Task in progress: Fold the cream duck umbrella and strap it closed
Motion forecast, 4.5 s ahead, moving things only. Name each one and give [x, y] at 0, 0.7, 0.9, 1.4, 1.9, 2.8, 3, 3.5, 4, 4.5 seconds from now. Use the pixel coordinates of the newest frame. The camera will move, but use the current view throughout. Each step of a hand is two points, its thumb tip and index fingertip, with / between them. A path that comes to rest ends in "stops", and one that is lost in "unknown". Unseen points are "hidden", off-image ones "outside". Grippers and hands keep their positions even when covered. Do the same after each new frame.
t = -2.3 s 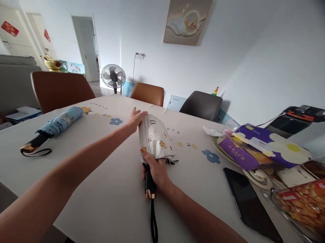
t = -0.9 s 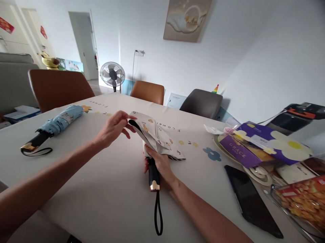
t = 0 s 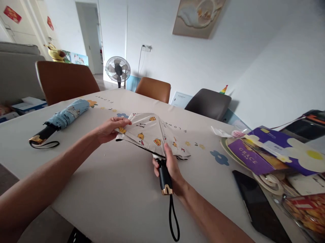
cream duck-print umbrella: [156, 145] [157, 146] [155, 146] [158, 147] [160, 146] [160, 148] [165, 149] [165, 147] [167, 149] [162, 146]
left hand: [131, 122]/[131, 125] [126, 132]/[127, 132] [132, 120]/[135, 118] [147, 123]/[145, 116] [166, 128]/[165, 132] [163, 128]/[164, 134] [161, 128]/[155, 120] [190, 162]/[198, 167] [201, 135]/[208, 138] [135, 130]/[141, 129]
right hand: [164, 142]/[158, 156] [157, 149]/[159, 159] [153, 150]/[156, 159] [154, 150]/[155, 160] [154, 152]/[154, 160] [153, 152]/[151, 161] [159, 147]/[156, 156] [161, 148]/[158, 160] [158, 149]/[156, 159] [157, 149]/[155, 160]

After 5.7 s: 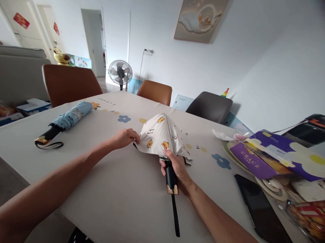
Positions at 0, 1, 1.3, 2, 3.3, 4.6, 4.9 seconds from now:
cream duck-print umbrella: [163, 145] [162, 148] [161, 145] [164, 151] [164, 148] [156, 150] [154, 150]
left hand: [132, 138]/[139, 143] [164, 127]/[168, 132] [163, 124]/[164, 126] [186, 145]/[192, 144] [140, 135]/[146, 133] [146, 130]/[148, 123] [138, 123]/[137, 130]
right hand: [164, 147]/[165, 159] [155, 156]/[156, 167] [156, 152]/[151, 152] [163, 148]/[157, 156] [164, 147]/[160, 154] [155, 156]/[159, 175] [153, 159]/[158, 175]

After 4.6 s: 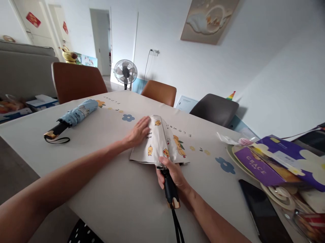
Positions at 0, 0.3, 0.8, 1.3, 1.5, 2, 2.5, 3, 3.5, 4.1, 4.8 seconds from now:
cream duck-print umbrella: [159, 150] [157, 150] [159, 150] [159, 151] [159, 151] [164, 152] [164, 150] [168, 151] [167, 152] [167, 151] [165, 149]
left hand: [150, 130]/[152, 123] [142, 123]/[141, 130] [140, 130]/[141, 127] [137, 128]/[136, 129] [138, 128]/[136, 129] [166, 136]/[162, 134] [162, 123]/[168, 129] [163, 128]/[159, 125] [192, 152]/[199, 155] [195, 135]/[197, 137] [149, 137]/[152, 136]
right hand: [159, 156]/[162, 175] [157, 159]/[161, 175] [162, 155]/[165, 176] [161, 155]/[166, 175] [160, 155]/[165, 176] [159, 156]/[160, 174] [157, 159]/[153, 169] [164, 150]/[158, 159] [165, 151]/[160, 158] [163, 151]/[159, 159] [164, 150]/[160, 156]

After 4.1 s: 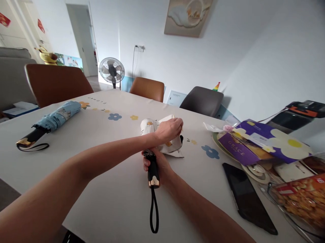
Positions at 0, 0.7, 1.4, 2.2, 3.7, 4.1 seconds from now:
cream duck-print umbrella: [153, 144] [150, 142] [147, 140] [150, 140] stops
left hand: [179, 126]/[181, 127] [134, 132]/[137, 131] [124, 126]/[126, 125] [128, 131]/[130, 132] [152, 125]/[156, 132] [149, 122]/[154, 128]
right hand: [148, 145]/[144, 153] [148, 143]/[145, 150] [152, 141]/[144, 154] [151, 144]/[147, 154] [148, 147]/[146, 160] [146, 147]/[143, 157]

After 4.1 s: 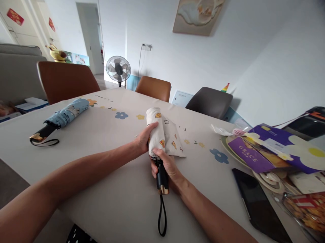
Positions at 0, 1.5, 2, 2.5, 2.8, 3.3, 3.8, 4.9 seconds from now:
cream duck-print umbrella: [159, 142] [149, 143] [148, 146] [158, 142] [159, 143] [164, 147] [163, 144] [164, 144]
right hand: [154, 148]/[151, 158] [141, 160]/[144, 171] [141, 163]/[144, 175] [152, 150]/[153, 168] [156, 146]/[154, 160] [159, 143]/[157, 153] [162, 142]/[158, 152] [158, 147]/[155, 157]

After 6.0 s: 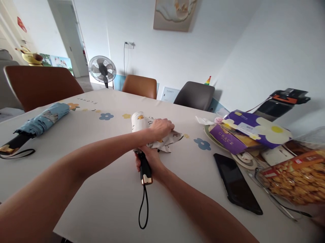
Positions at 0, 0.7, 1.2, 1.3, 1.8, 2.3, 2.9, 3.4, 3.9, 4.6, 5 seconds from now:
cream duck-print umbrella: [144, 140] [143, 138] [140, 137] [139, 138] [138, 142] [143, 140] [141, 141] [137, 139] [143, 142] [142, 143] [146, 141]
left hand: [170, 129]/[171, 133] [129, 112]/[131, 112] [115, 128]/[117, 132] [114, 129]/[117, 134] [131, 116]/[137, 112] [132, 117]/[136, 111] [143, 118]/[143, 122] [134, 111]/[142, 115] [137, 118]/[133, 115] [158, 136]/[162, 140] [153, 114]/[158, 115]
right hand: [138, 145]/[139, 154] [138, 144]/[138, 154] [143, 136]/[139, 155] [140, 138]/[138, 155] [133, 148]/[136, 156] [136, 144]/[138, 154] [132, 153]/[136, 158] [129, 151]/[128, 146] [134, 145]/[134, 152] [134, 147]/[134, 150] [135, 145]/[135, 150]

